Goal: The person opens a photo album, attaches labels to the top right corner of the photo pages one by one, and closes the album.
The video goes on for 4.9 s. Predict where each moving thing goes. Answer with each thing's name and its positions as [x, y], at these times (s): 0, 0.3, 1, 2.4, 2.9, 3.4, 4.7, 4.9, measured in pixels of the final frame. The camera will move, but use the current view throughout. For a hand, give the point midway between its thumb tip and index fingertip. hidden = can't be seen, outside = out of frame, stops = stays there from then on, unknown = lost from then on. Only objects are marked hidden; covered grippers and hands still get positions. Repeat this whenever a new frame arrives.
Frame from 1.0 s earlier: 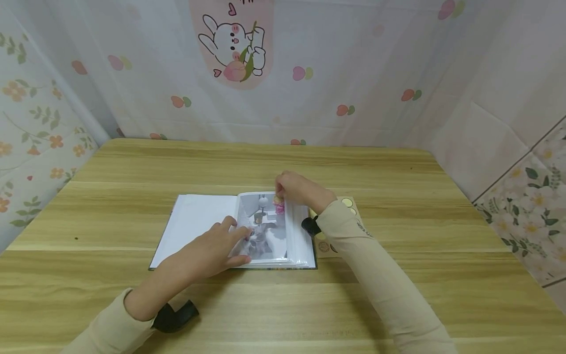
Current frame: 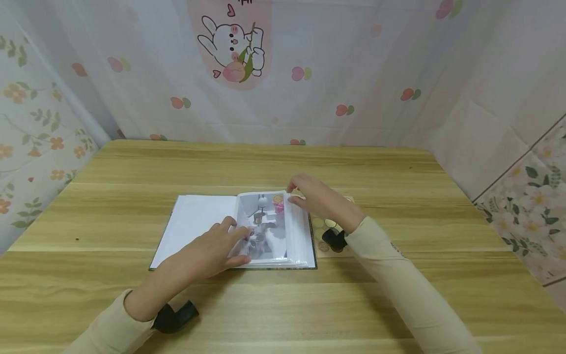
left hand: [251, 249] [252, 248] [252, 249] [251, 251] [251, 249] [254, 249] [265, 256] [264, 253]
right hand: [291, 198] [288, 228] [283, 243] stops

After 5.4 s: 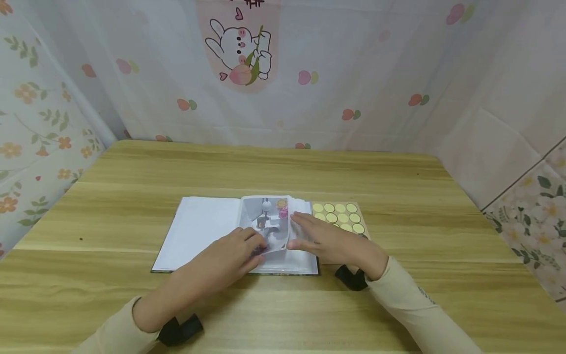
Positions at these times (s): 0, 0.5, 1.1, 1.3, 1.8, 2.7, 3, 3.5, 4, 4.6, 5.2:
album page with grey photo: [264, 226] [264, 223] [254, 215] [249, 213] [226, 220] [208, 231] stops
left hand: [265, 255] [265, 251] [255, 237] [247, 232] [218, 219] [173, 240] [175, 243] [178, 247] [208, 223] [263, 248] [270, 266]
right hand: [291, 231] [292, 242] [291, 246] stops

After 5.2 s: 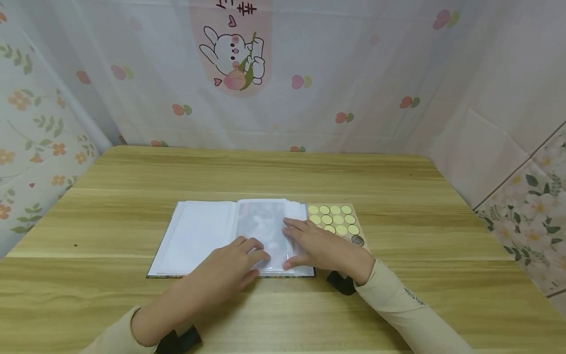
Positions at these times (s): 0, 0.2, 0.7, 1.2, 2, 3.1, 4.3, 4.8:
translucent white album page: [261, 233] [261, 233] [262, 232] [262, 229] [260, 224] [259, 223] [229, 226] [209, 225]
left hand: [265, 268] [265, 267] [266, 267] [260, 262] [252, 258] [252, 258] [212, 229] [177, 245]

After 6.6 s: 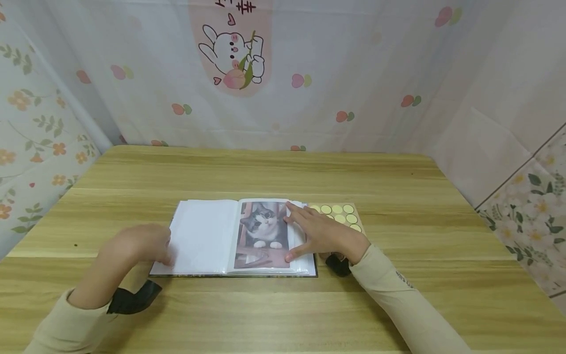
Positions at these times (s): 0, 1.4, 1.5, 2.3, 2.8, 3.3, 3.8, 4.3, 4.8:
left hand: [167, 260] [261, 252] stops
right hand: [288, 240] [287, 237] [289, 233] [338, 234] [336, 242] [337, 244] [333, 241] [334, 244] [335, 245]

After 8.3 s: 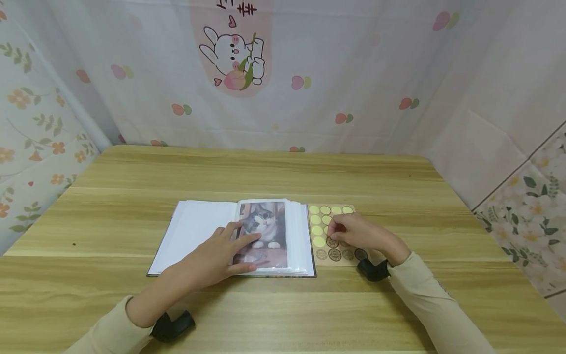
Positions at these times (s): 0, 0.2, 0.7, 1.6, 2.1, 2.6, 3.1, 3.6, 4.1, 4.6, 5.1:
round brown sticker: [332, 241] [332, 241] [333, 241] [305, 216] [282, 208] stops
right hand: [335, 238] [336, 238] [335, 237] [312, 211] [287, 204] [282, 203] [281, 204] [281, 204] [281, 203] [278, 204] [285, 203]

